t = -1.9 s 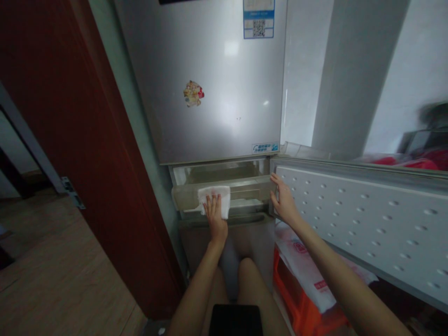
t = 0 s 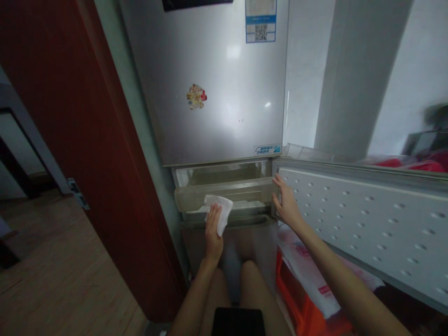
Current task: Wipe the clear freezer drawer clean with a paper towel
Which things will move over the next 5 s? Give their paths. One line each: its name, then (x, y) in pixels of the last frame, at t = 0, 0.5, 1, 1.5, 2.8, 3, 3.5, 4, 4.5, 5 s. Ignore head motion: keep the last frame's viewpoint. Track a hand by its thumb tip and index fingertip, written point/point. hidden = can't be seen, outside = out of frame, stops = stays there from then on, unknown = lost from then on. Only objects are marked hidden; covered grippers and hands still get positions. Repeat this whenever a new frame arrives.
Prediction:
white paper towel: (220, 212) (196, 222) (202, 222) (205, 220) (202, 212) (203, 207) (207, 199) (209, 195) stops
clear plastic freezer drawer: (225, 191) (226, 190) (227, 190) (227, 190) (226, 187) (226, 185) (225, 181) (224, 179) stops
left hand: (217, 226)/(221, 207) (190, 229)/(195, 220) (186, 232)/(200, 221) (192, 227)/(202, 219) (194, 218)/(202, 211) (195, 214)/(202, 209) (198, 202)/(202, 202) (202, 198)/(205, 197) (201, 195)/(205, 195) (209, 196)/(210, 193)
right hand: (274, 195)/(272, 179) (272, 201)/(272, 183) (269, 213)/(270, 195) (268, 212)/(271, 194) (264, 207)/(263, 187) (262, 203)/(261, 184) (261, 191)/(255, 177) (257, 187)/(252, 173) (253, 187)/(251, 171) (237, 187)/(237, 185)

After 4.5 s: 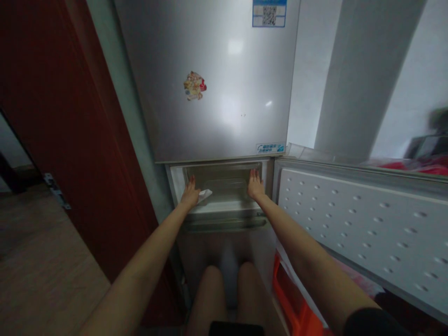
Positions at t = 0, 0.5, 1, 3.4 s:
white paper towel: (204, 195) (207, 196) (215, 190) (212, 216)
left hand: (197, 195)/(201, 195) (206, 196)/(207, 193) (212, 190)/(213, 186) (207, 216)/(203, 211)
right hand: (253, 187)/(251, 170) (236, 187)/(236, 185) (235, 186)/(234, 187) (239, 200)/(237, 206)

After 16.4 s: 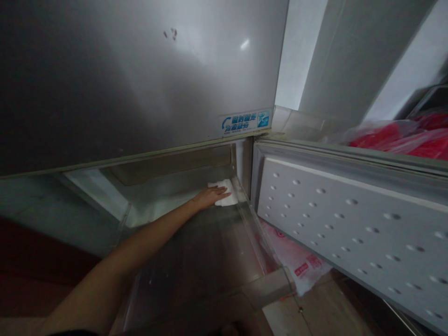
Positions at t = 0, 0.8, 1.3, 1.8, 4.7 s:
white paper towel: (223, 192) (236, 239) (222, 192) (240, 254) (240, 257)
left hand: (217, 197)/(230, 195) (229, 243)/(242, 250) (218, 195)/(230, 195) (236, 261)/(250, 264) (235, 263)/(248, 266)

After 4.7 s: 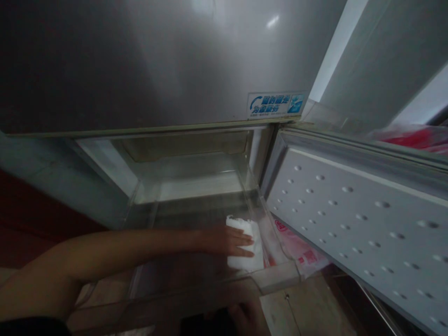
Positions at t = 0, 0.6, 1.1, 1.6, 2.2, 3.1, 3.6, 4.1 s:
white paper towel: (244, 244) (231, 191) (237, 206) (244, 243) (231, 182) (238, 245) (228, 224) (222, 181)
left hand: (240, 249)/(252, 253) (228, 195)/(239, 198) (232, 210)/(244, 212) (239, 248)/(250, 256) (227, 187)/(238, 185) (234, 255)/(246, 259) (222, 229)/(235, 233) (218, 184)/(229, 185)

